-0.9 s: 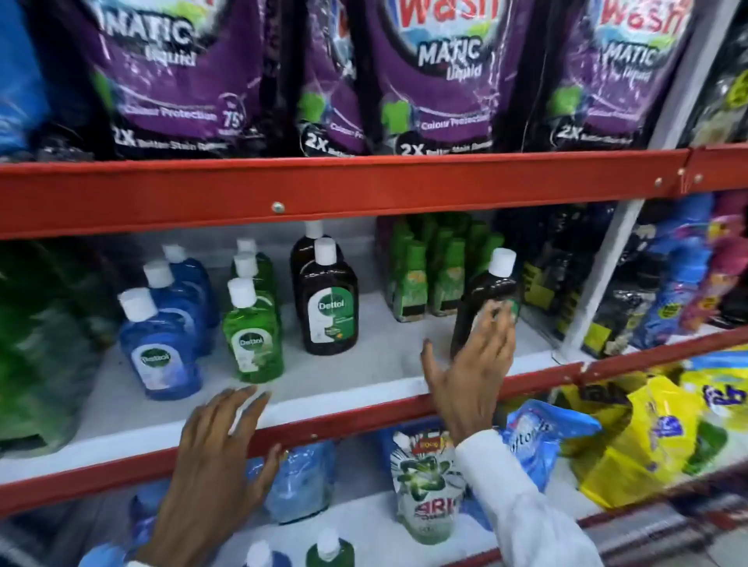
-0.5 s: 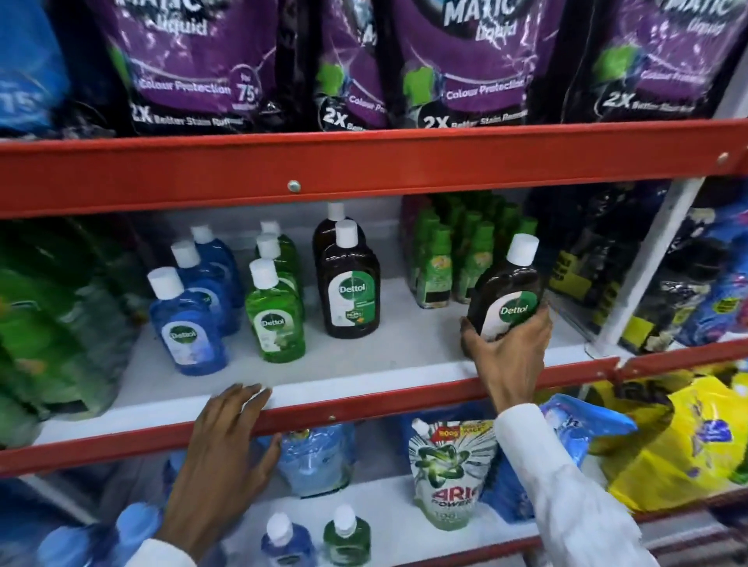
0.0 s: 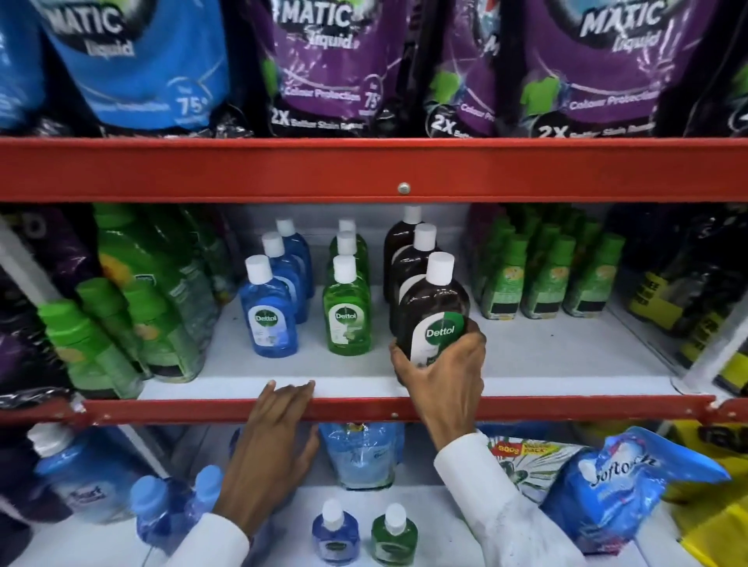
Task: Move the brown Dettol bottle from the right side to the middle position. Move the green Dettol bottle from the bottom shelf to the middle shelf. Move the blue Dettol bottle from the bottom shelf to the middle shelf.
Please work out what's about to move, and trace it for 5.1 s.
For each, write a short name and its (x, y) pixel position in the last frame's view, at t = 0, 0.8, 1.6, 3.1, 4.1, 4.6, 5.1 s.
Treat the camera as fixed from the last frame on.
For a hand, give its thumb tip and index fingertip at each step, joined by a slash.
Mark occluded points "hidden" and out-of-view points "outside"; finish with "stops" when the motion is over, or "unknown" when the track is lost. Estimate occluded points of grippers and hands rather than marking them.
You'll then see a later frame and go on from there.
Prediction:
green Dettol bottle: (394, 537) (389, 536) (352, 360) (347, 341) stops
blue Dettol bottle: (335, 535) (335, 535) (335, 535) (326, 522) (250, 345) (264, 345) (264, 344)
left hand: (316, 431)/(311, 391) (299, 431)/(298, 392) (274, 434)/(279, 391) (205, 438)/(204, 392) (198, 431)/(193, 388) (246, 384)/(240, 362) (248, 384)/(241, 357)
right hand: (392, 346)/(459, 328) (379, 558)/(386, 498) (353, 360)/(364, 317) (328, 538)/(317, 509) (237, 343)/(254, 296) (271, 377)/(278, 357) (272, 379)/(280, 353)

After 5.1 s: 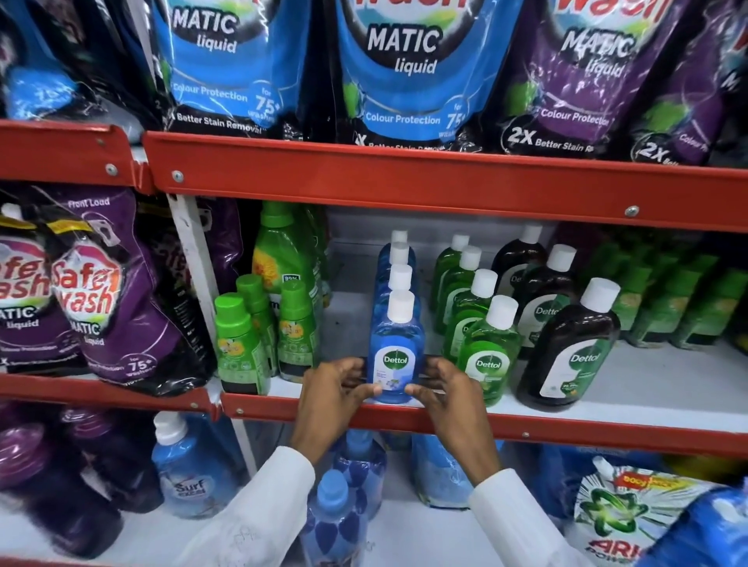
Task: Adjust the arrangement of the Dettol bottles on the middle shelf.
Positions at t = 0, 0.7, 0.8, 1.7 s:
left hand: (384, 390)/(370, 362) (469, 388)/(461, 362) (466, 386)/(462, 365) (502, 405)/(516, 395)
right hand: (408, 387)/(414, 362) (497, 388)/(498, 367) (495, 388)/(496, 368) (600, 393)/(605, 388)

